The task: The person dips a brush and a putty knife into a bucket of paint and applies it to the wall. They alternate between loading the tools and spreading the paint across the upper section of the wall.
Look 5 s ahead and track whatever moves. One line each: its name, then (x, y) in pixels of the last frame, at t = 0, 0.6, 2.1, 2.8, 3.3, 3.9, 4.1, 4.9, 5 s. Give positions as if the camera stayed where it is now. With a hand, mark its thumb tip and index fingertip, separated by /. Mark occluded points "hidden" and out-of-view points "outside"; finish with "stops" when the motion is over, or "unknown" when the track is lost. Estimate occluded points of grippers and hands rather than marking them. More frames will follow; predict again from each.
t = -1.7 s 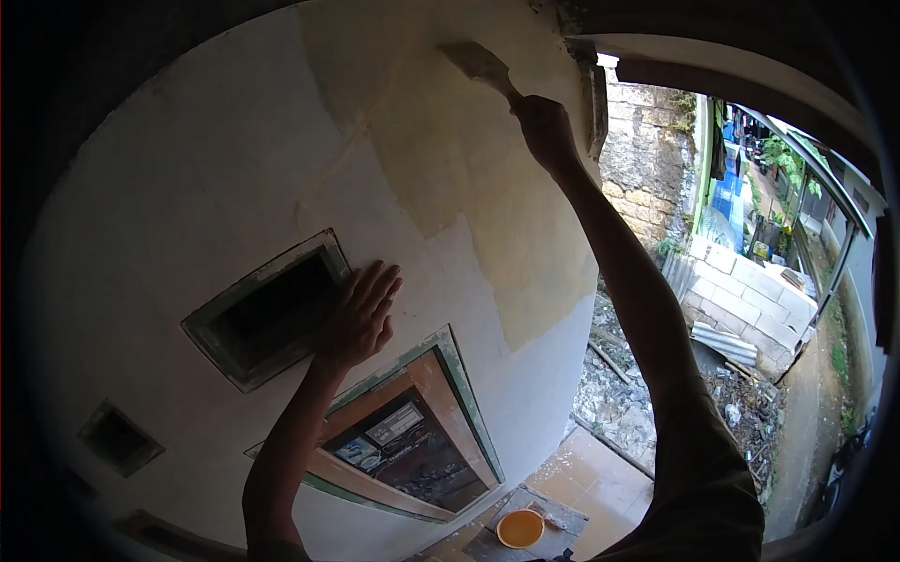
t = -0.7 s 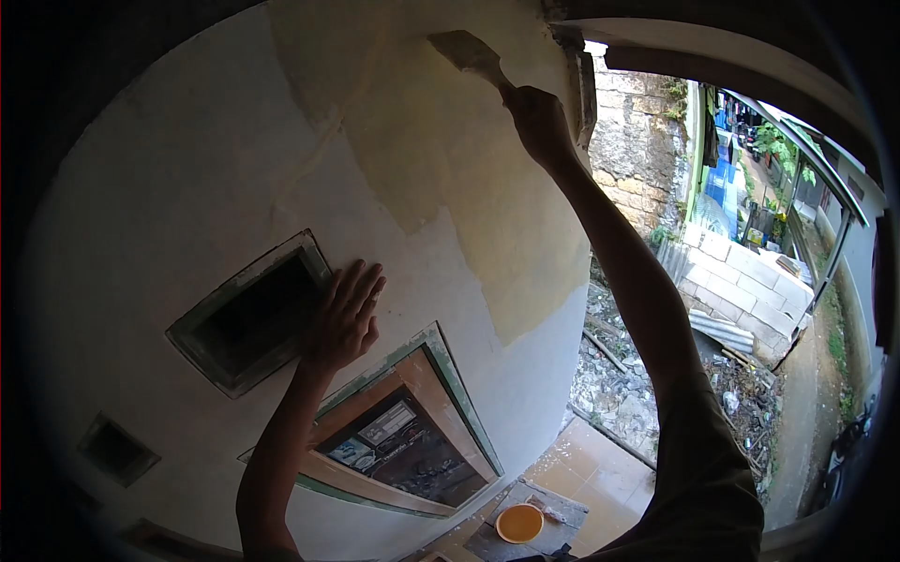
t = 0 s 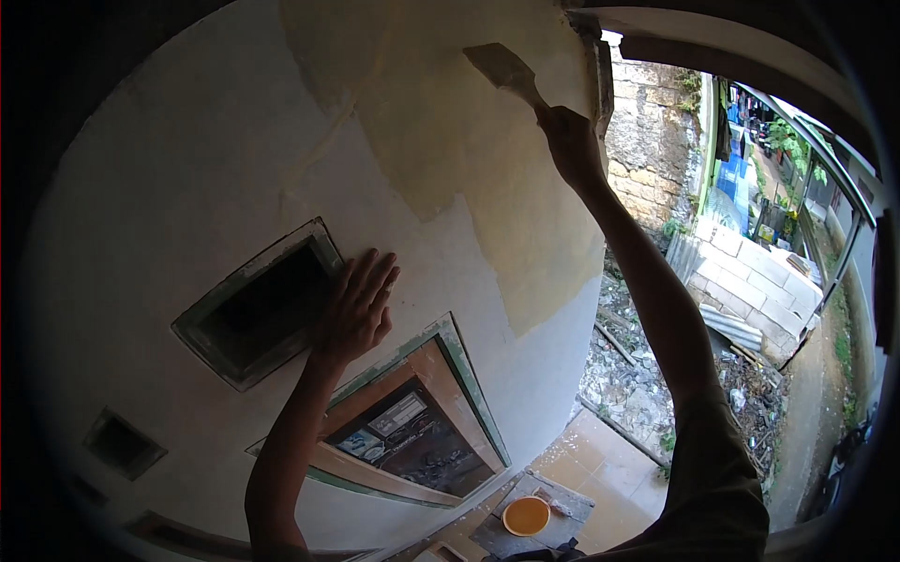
wide paintbrush: (515, 76) (514, 142) (278, 2) (265, 26) (264, 34) (275, 71) (279, 86) (316, 159) (325, 175)
right hand: (535, 111)/(540, 121) (534, 170)/(543, 182) (292, 36)/(312, 50) (277, 57)/(293, 74) (280, 74)/(289, 78) (291, 114)/(306, 117) (295, 130)/(314, 142) (336, 208)/(361, 223) (346, 220)/(369, 235)

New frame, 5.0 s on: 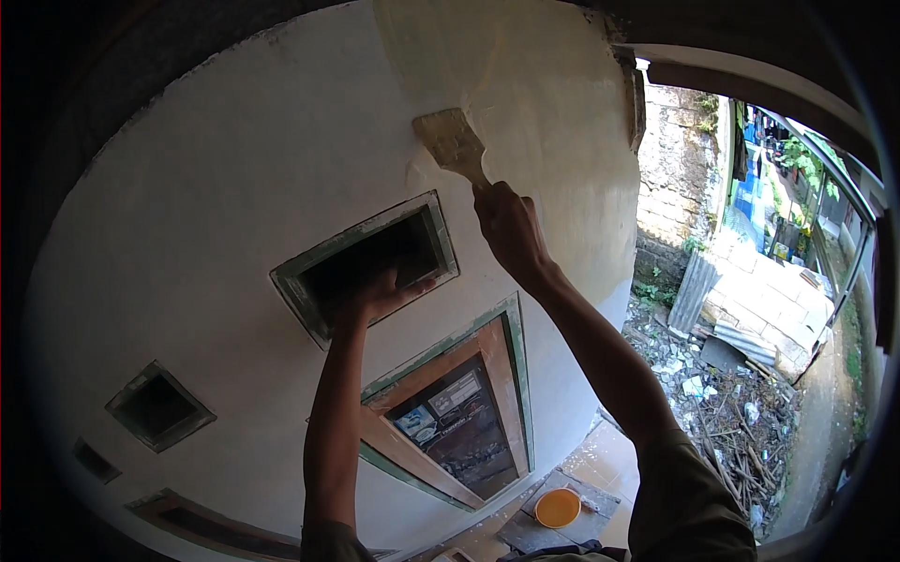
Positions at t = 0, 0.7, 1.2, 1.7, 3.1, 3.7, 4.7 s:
wide paintbrush: (461, 152) (430, 65) (469, 121) (466, 95) (560, 506) (558, 506) (567, 512)
right hand: (479, 187)/(490, 203) (445, 99)/(452, 107) (489, 154)/(499, 171) (484, 130)/(489, 134) (563, 511)/(569, 515) (561, 510)/(564, 514) (572, 516)/(579, 527)

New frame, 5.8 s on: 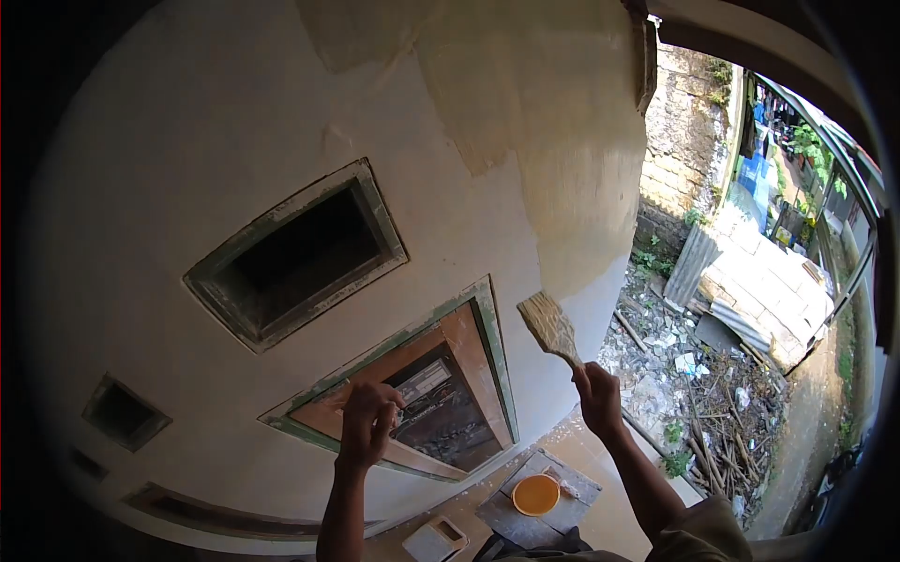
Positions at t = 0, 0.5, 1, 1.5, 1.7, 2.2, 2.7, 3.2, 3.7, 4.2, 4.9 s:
wide paintbrush: (557, 337) outside outside outside outside outside outside (376, 51) (390, 104) (446, 94) (466, 135)
left hand: (393, 404)/(393, 420) (343, 266)/(336, 249) (356, 263)/(334, 239) stops
right hand: (575, 373)/(578, 385) outside outside outside/(366, 1) (355, 4)/(376, 21) (337, 7)/(353, 20) (344, 0)/(367, 19) (403, 97)/(423, 120) (424, 142)/(444, 162) (476, 128)/(491, 145) (493, 175)/(506, 190)

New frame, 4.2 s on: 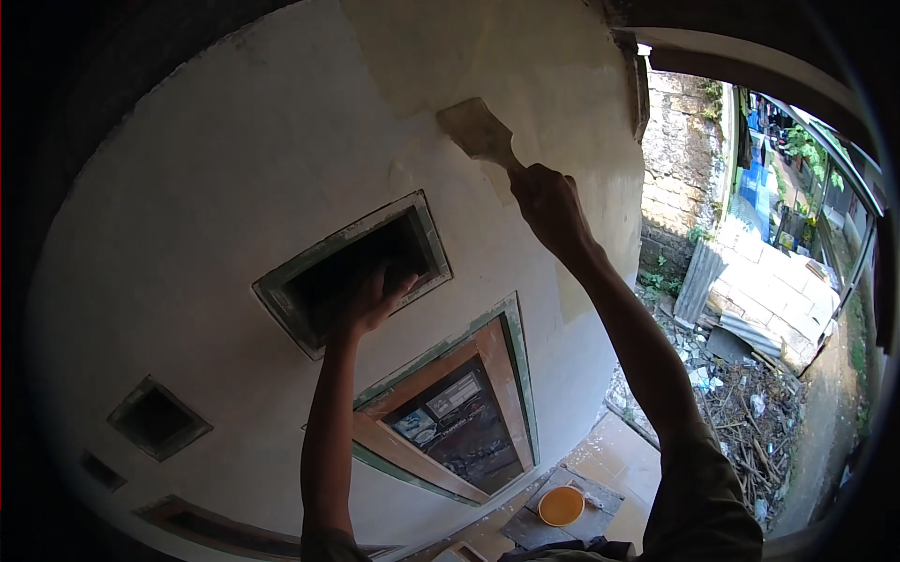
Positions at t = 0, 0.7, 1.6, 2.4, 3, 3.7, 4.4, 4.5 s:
wide paintbrush: (489, 140) (504, 172) (493, 130) (518, 202) (433, 119) (461, 193) (483, 165) (469, 160)
right hand: (514, 167)/(524, 180) (526, 202)/(535, 214) (515, 173)/(528, 189) (538, 242)/(549, 255) (452, 165)/(469, 178) (479, 239)/(497, 246) (516, 203)/(488, 236) (507, 195)/(479, 231)

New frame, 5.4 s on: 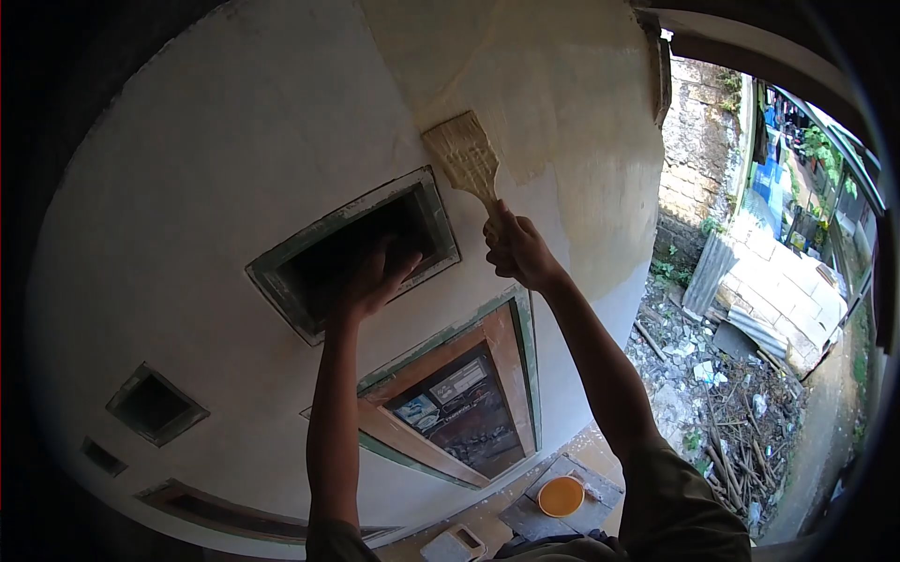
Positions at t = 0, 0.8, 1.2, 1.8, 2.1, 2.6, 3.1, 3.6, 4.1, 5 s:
wide paintbrush: (471, 166) (486, 163) (508, 231) (584, 364) (585, 419) (568, 454) (560, 467) (557, 485) (563, 497) (563, 494)
left hand: (416, 257)/(389, 236) (417, 257)/(386, 237) (418, 257)/(390, 239) (440, 297)/(436, 276) (557, 435)/(553, 436) (575, 482)/(575, 482) (563, 488)/(564, 491) (559, 505)/(560, 507) (564, 518)/(563, 521) (567, 514)/(567, 516)
right hand: (505, 200)/(500, 239) (521, 203)/(515, 243) (537, 263)/(529, 297) (607, 385)/(583, 402) (601, 437)/(584, 448) (585, 464)/(571, 472) (592, 476)/(598, 477) (587, 494)/(593, 484) (599, 497)/(604, 495) (594, 504)/(604, 500)

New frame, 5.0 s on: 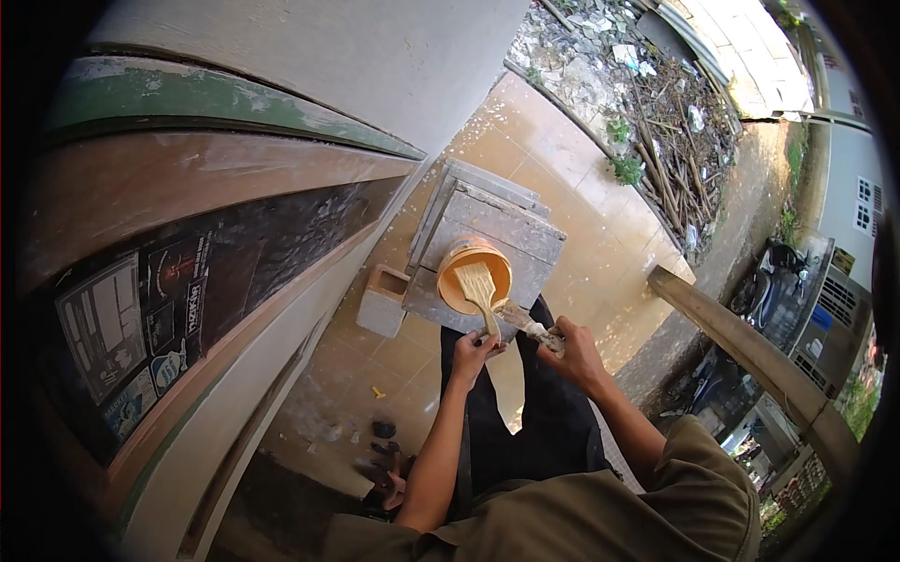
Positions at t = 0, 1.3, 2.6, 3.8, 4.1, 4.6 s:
wide paintbrush: (480, 294) (486, 286) (480, 290) (481, 304) (487, 307) (494, 308)
small paint-stained putty knife: (532, 327) (513, 324) (511, 308) (508, 309) (510, 287) (507, 288)
left hand: (496, 336)/(497, 332) (497, 332)/(494, 327) (492, 336)/(490, 334) (489, 349)/(488, 344) (489, 354)/(488, 350) (490, 357)/(487, 350)
right hand: (542, 348)/(556, 335) (523, 344)/(537, 337) (519, 328)/(533, 320) (517, 322)/(532, 318) (519, 305)/(533, 303) (513, 303)/(527, 301)

